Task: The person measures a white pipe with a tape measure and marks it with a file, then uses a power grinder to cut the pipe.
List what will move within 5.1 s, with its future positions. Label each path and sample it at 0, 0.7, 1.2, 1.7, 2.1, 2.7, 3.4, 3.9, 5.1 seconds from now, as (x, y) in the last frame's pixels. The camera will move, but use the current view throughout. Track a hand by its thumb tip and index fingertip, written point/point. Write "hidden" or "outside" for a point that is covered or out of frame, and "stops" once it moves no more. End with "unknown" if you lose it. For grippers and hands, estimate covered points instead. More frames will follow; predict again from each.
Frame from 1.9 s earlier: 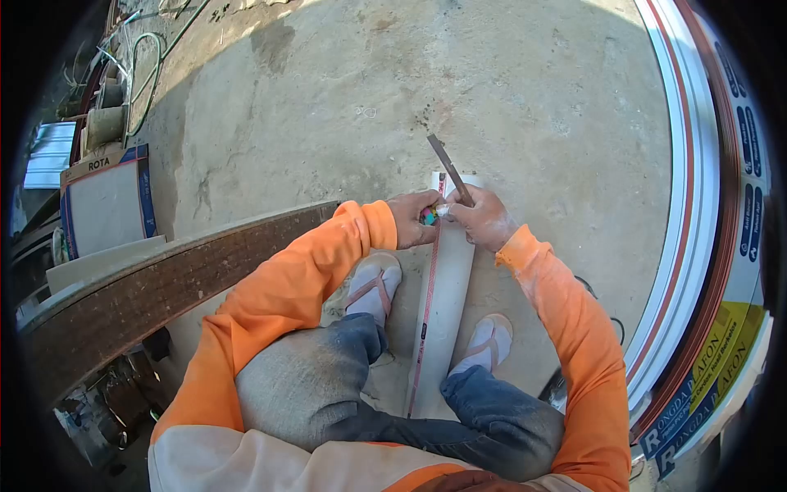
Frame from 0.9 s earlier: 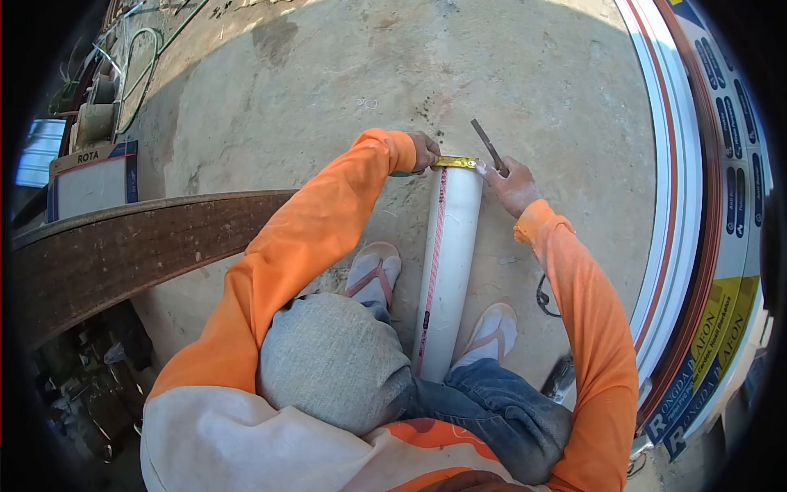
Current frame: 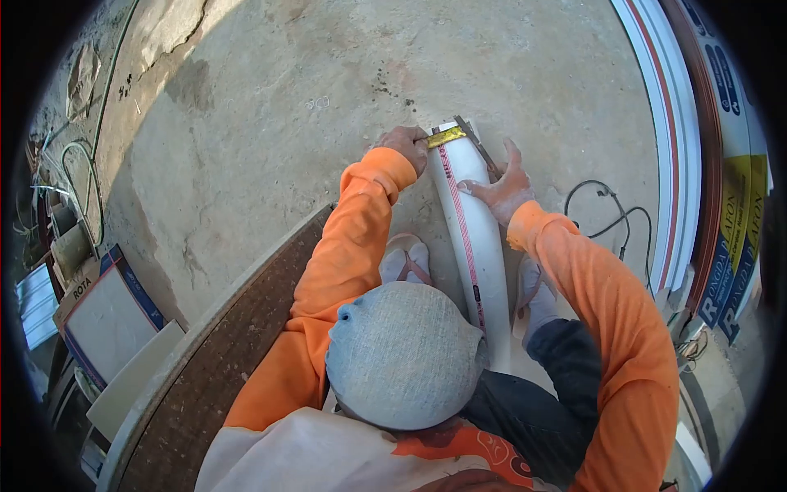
thin flat metal file: (477, 146) (483, 145) (488, 120) (487, 121) (481, 126) (480, 123) (471, 130) (474, 132) (490, 114)
right hand: (464, 179)/(514, 138) (466, 174)/(496, 141) (494, 147)/(491, 139) (497, 148)/(492, 137) (491, 148)/(490, 131) (490, 148)/(490, 127) (482, 159)/(485, 132) (486, 159)/(488, 139) (499, 145)/(498, 138)

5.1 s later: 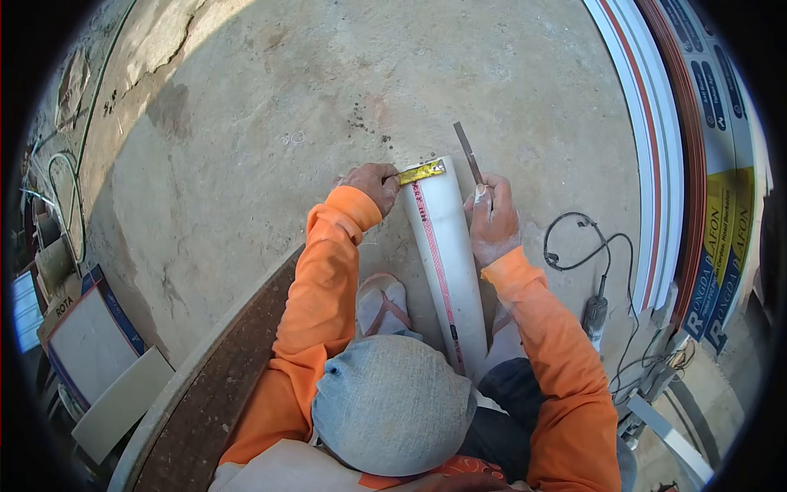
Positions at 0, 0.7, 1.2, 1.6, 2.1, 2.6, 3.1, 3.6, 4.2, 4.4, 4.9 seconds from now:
pink tape measure with yellow blade: (411, 175) (398, 228) (412, 186) (382, 219) (387, 222) (381, 221) stops
thin flat metal file: (469, 154) (431, 116) (428, 116) (431, 115) (434, 116) (434, 116) (435, 116) (462, 154) (447, 164) (446, 165) (444, 144)
left hand: (393, 177)/(394, 175) (404, 184)/(406, 176) (396, 189)/(392, 191) (404, 173)/(399, 181) (404, 174)/(399, 186) (399, 179)/(398, 190) stops
right hand: (477, 187)/(477, 178) (450, 135)/(446, 144) (449, 137)/(445, 145) (451, 137)/(445, 142) (451, 138)/(445, 144) (451, 138)/(445, 145) (454, 140)/(448, 146) (478, 180)/(482, 176) (458, 196)/(467, 188) (457, 199)/(468, 187) (440, 167)/(445, 165)

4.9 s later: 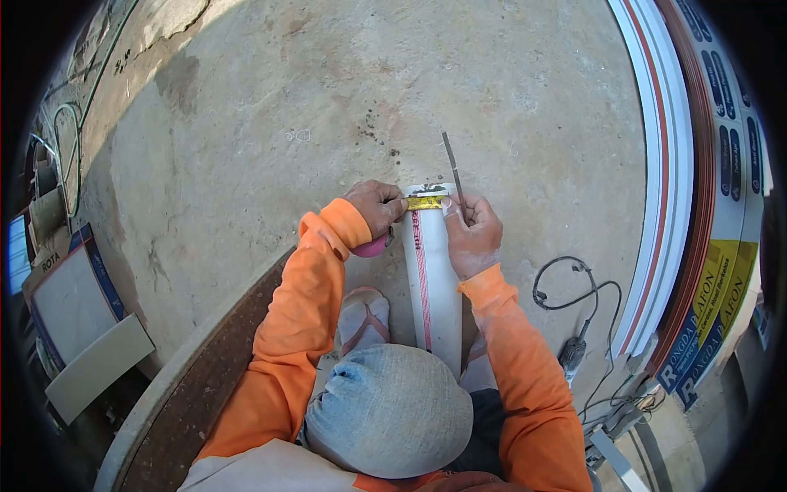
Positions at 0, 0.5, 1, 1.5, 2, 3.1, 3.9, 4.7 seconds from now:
pink tape measure with yellow blade: (371, 244) (371, 245) (371, 249) (380, 249) (383, 248) (369, 240) (362, 220) (365, 224)
thin flat metal file: (455, 175) (451, 169) (453, 166) (460, 169) (461, 176) (457, 171) (448, 151) (454, 150)
left hand: (403, 202)/(396, 214) (405, 203)/(396, 211) (421, 199)/(396, 212) (433, 199)/(398, 212) (434, 206)/(398, 215) (420, 201)/(397, 217) (410, 185)/(396, 199) (408, 189)/(416, 193)
right hand: (446, 199)/(452, 196) (451, 198)/(451, 203) (449, 196)/(449, 204) (451, 196)/(451, 204) (451, 202)/(452, 209) (450, 201)/(454, 211) (447, 173)/(448, 185) (447, 177)/(447, 192)

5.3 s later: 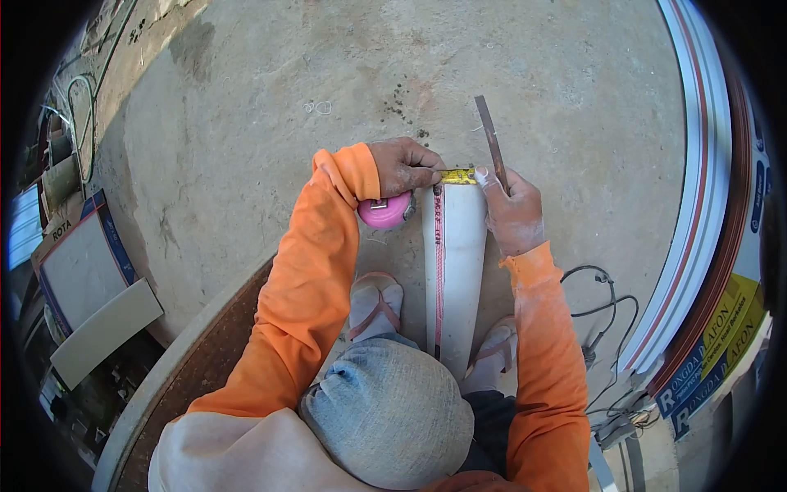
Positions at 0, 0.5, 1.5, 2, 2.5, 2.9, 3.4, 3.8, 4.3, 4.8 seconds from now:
pink tape measure with yellow blade: (385, 209) (385, 210) (385, 213) (401, 223) (414, 235) (415, 235) (416, 236) (415, 236) (407, 241) (404, 334)
thin flat metal file: (492, 141) (493, 143) (490, 192) (491, 203) (485, 181) (481, 173) (486, 186) (477, 165) (484, 178) (508, 160)
left hand: (436, 177)/(441, 184) (434, 178)/(440, 184) (439, 177)/(444, 181) (455, 183)/(454, 186) (462, 191)/(453, 200) (464, 192)/(455, 201) (466, 192)/(454, 201) (464, 191)/(454, 201) (439, 168)/(416, 148) (404, 249)/(389, 238)
right hand: (482, 167)/(478, 185) (481, 168)/(479, 184) (498, 232)/(504, 219) (493, 248)/(502, 229) (489, 219)/(491, 209) (483, 215)/(489, 211) (489, 225)/(495, 225) (484, 203)/(490, 203) (523, 192)/(522, 197) (513, 213)/(515, 217)

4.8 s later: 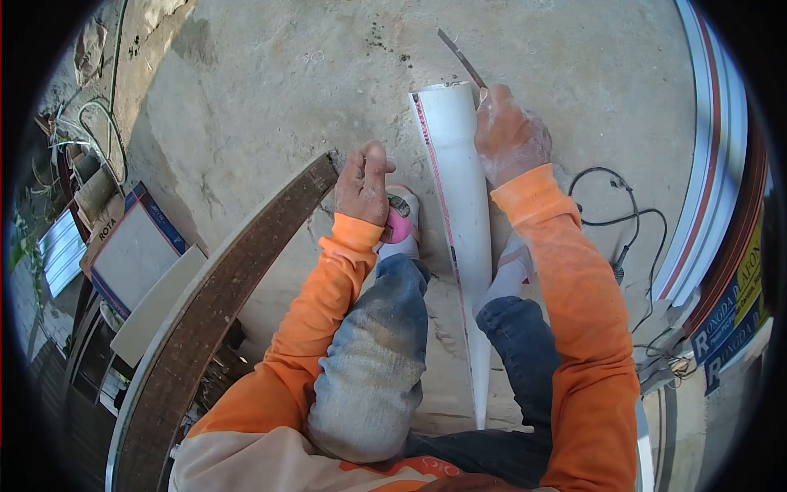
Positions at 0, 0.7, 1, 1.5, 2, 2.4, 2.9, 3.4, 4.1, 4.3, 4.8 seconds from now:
pink tape measure with yellow blade: (395, 221) outside outside (257, 471) (243, 437) (189, 401) (132, 353) (115, 286) hidden hidden hidden
thin flat metal file: (462, 59) outside outside (242, 462) (229, 425) (180, 393) (126, 348) hidden hidden hidden hidden
left hand: (377, 144)/(376, 143) (383, 488)/(402, 489) outside (237, 460)/(249, 464) (226, 427)/(236, 426) (179, 397)/(187, 394) (124, 350)/(130, 349) (117, 286)/(116, 284) (235, 401)/(234, 397) (261, 408)/(265, 400) (304, 464)/(302, 443)
right hand: (477, 103)/(485, 108) outside outside outside (342, 422)/(356, 422) (153, 387)/(156, 384) (243, 422)/(248, 419) (237, 436)/(241, 435) (266, 443)/(275, 443) (290, 452)/(300, 450) (339, 488)/(341, 479)

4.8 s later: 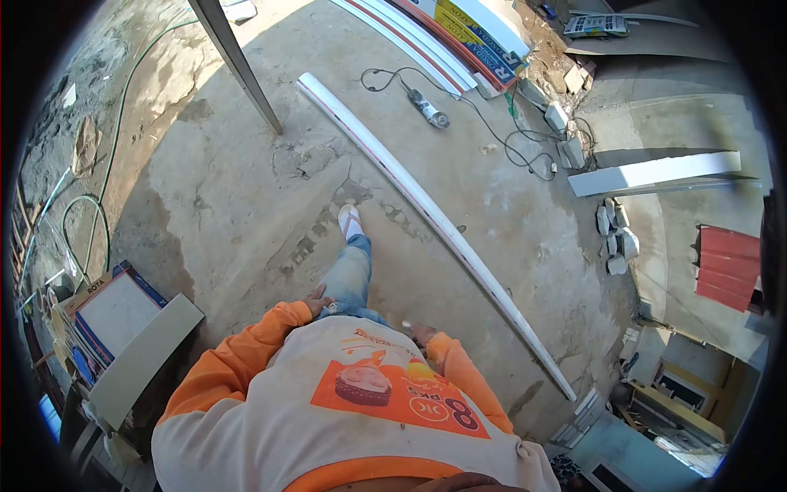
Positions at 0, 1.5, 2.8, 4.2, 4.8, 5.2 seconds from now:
corded angle grinder: (428, 109) (428, 99) (341, 74) (338, 61) (340, 59) (333, 65)
left hand: (335, 293)/(322, 278) (378, 85)/(374, 82) (339, 87)/(354, 81) (357, 74)/(340, 77) (359, 71)/(341, 75) (348, 77)/(337, 77)
right hand: (408, 322)/(405, 323) (426, 85)/(418, 89) (335, 62)/(333, 63) (341, 56)/(335, 60) (342, 51)/(337, 57) (329, 71)/(330, 72)

